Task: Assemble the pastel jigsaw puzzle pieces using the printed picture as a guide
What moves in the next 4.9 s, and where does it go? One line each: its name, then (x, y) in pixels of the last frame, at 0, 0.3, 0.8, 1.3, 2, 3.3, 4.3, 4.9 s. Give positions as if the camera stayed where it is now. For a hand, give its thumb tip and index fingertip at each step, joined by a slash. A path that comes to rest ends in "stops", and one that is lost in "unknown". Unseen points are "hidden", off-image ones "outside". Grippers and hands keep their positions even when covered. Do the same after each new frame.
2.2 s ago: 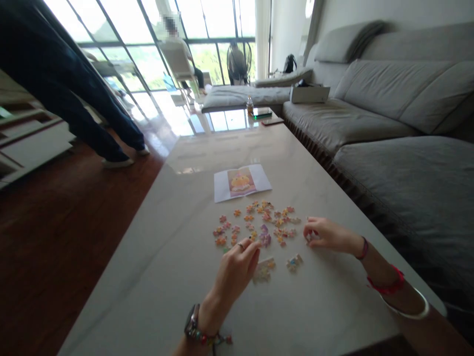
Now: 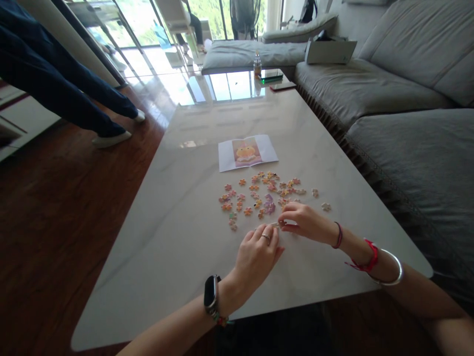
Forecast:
pale pastel jigsaw piece: (280, 224) (277, 224) (293, 211) (281, 220) (277, 220) (287, 218) (284, 222) (297, 208)
right hand: (282, 228)/(281, 228) (281, 227)/(281, 228) (293, 214)/(290, 212) (285, 223)/(282, 221) (280, 224)/(279, 220) (289, 218)/(287, 221) (287, 222)/(285, 223) (301, 209)/(300, 208)

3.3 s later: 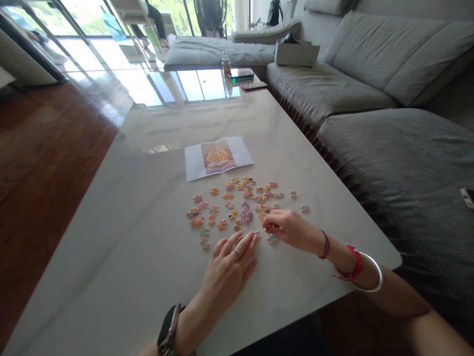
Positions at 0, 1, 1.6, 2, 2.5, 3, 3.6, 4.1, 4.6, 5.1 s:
pale pastel jigsaw piece: (265, 228) (261, 234) (275, 218) (293, 224) stops
pale pinkish jigsaw piece: (293, 195) (293, 195) (293, 195) (293, 195) (293, 195) (293, 195) (293, 195) (293, 195) (292, 193) (260, 238)
left hand: (253, 259)/(259, 240) (254, 262)/(259, 243) (255, 263)/(259, 242) (253, 260)/(259, 240) (254, 262)/(260, 243) (255, 262)/(260, 244) (255, 262)/(261, 240) (256, 262)/(260, 240) (252, 261)/(258, 241) (243, 251)/(251, 240)
right hand: (268, 229)/(266, 231) (266, 232)/(264, 233) (280, 216)/(278, 215) (292, 194)/(287, 188) (278, 217)/(268, 212) (261, 230)/(259, 232) (263, 228)/(261, 231) (260, 237)/(258, 241) (294, 195)/(290, 191) (265, 236)/(261, 236)

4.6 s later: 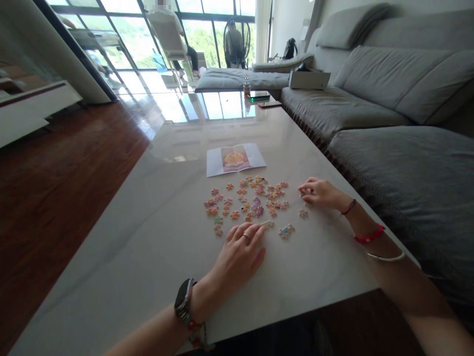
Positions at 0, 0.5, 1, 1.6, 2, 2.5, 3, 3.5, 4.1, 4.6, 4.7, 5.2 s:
pale pinkish jigsaw piece: (302, 193) (269, 227) (267, 230) (272, 224) (273, 225) (278, 218) (270, 224) (289, 204) (295, 203) stops
pale greenish jigsaw piece: (307, 204) (307, 204) (307, 204) (307, 204) (307, 204) (307, 204) (307, 204) hidden hidden (307, 203) (307, 204) (295, 210)
left hand: (261, 249)/(268, 231) (253, 237)/(261, 229) (256, 241)/(262, 235) (265, 252)/(271, 234) (264, 251)/(269, 235) (265, 252)/(271, 236) (266, 252)/(272, 235) (264, 250)/(270, 234) (263, 250)/(270, 233) (260, 247)/(266, 236) (262, 249)/(266, 239) (275, 289)/(274, 287)
right hand: (304, 194)/(300, 191) (275, 224)/(271, 225) (274, 228)/(270, 230) (279, 223)/(276, 224) (278, 225)/(275, 227) (282, 221)/(279, 221) (273, 224)/(274, 225) (296, 202)/(290, 201) (297, 205)/(297, 207) (315, 207)/(312, 205) (313, 206)/(310, 205) (298, 212)/(296, 210)

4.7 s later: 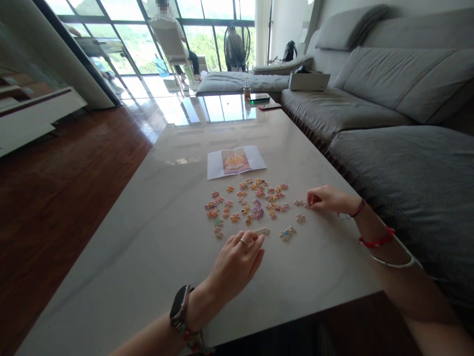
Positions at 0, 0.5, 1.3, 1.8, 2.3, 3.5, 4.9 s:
pale greenish jigsaw piece: (307, 206) (295, 213) (266, 243) (269, 243) (264, 238) (272, 227) (280, 232)
left hand: (261, 252)/(266, 241) (275, 293)/(274, 290) (267, 254)/(266, 241) (266, 257)/(266, 239) (260, 247)/(262, 239) (262, 254)/(269, 243) (260, 251)/(265, 243)
right hand: (313, 208)/(310, 207) (298, 214)/(296, 213) (271, 246)/(269, 242) (274, 243)/(269, 232) (271, 247)/(265, 236) (275, 227)/(271, 225) (288, 229)/(289, 232)

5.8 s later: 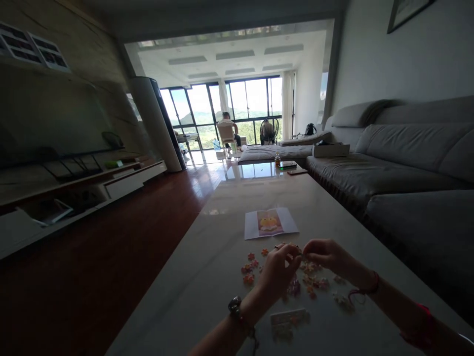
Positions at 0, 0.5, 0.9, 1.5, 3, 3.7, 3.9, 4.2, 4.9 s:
pale greenish jigsaw piece: (301, 254) (297, 257) (294, 259) (321, 313) (318, 349) hidden hidden hidden hidden
blue and cream jigsaw piece: (344, 301) (344, 301) (344, 301) hidden (319, 310) (314, 311) (315, 310) (317, 308) (322, 305)
left hand: (298, 259)/(300, 255) (294, 261)/(296, 258) (292, 263)/(293, 261) (275, 277)/(275, 272) (315, 354)/(321, 353) (312, 343)/(316, 340) stops
right hand: (304, 258)/(303, 260) (297, 262)/(295, 262) (295, 264)/(294, 266) (324, 316)/(327, 315) (319, 313)/(318, 308) (314, 303)/(311, 311) (314, 303)/(310, 312) (313, 311)/(310, 313) (313, 314)/(314, 318)

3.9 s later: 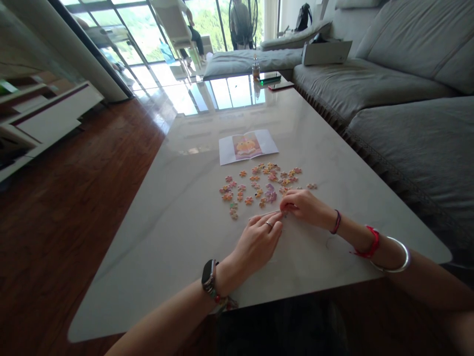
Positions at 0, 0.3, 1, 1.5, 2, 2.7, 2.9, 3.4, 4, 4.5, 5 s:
pale greenish jigsaw piece: hidden hidden hidden hidden (277, 218) (285, 210) (281, 214) (281, 212) hidden hidden hidden
blue and cream jigsaw piece: (285, 212) (287, 210) (292, 207) (296, 205) hidden hidden hidden hidden (293, 206) stops
left hand: (279, 233)/(285, 230) (280, 233)/(285, 230) (282, 232)/(283, 229) (278, 230)/(282, 228) (275, 220)/(277, 224) (276, 231)/(280, 221) (276, 231)/(281, 221) (275, 231)/(282, 220) (249, 216)/(252, 209) (221, 199)/(224, 197) (231, 201)/(234, 201)
right hand: (285, 207)/(281, 214) (283, 212)/(281, 214) (284, 214)/(284, 217) (296, 208)/(294, 208) (281, 223)/(276, 217) (288, 209)/(285, 212) (284, 211)/(275, 209) (285, 209)/(281, 211) (294, 193)/(292, 195) (237, 207)/(227, 206) (274, 193)/(270, 192)

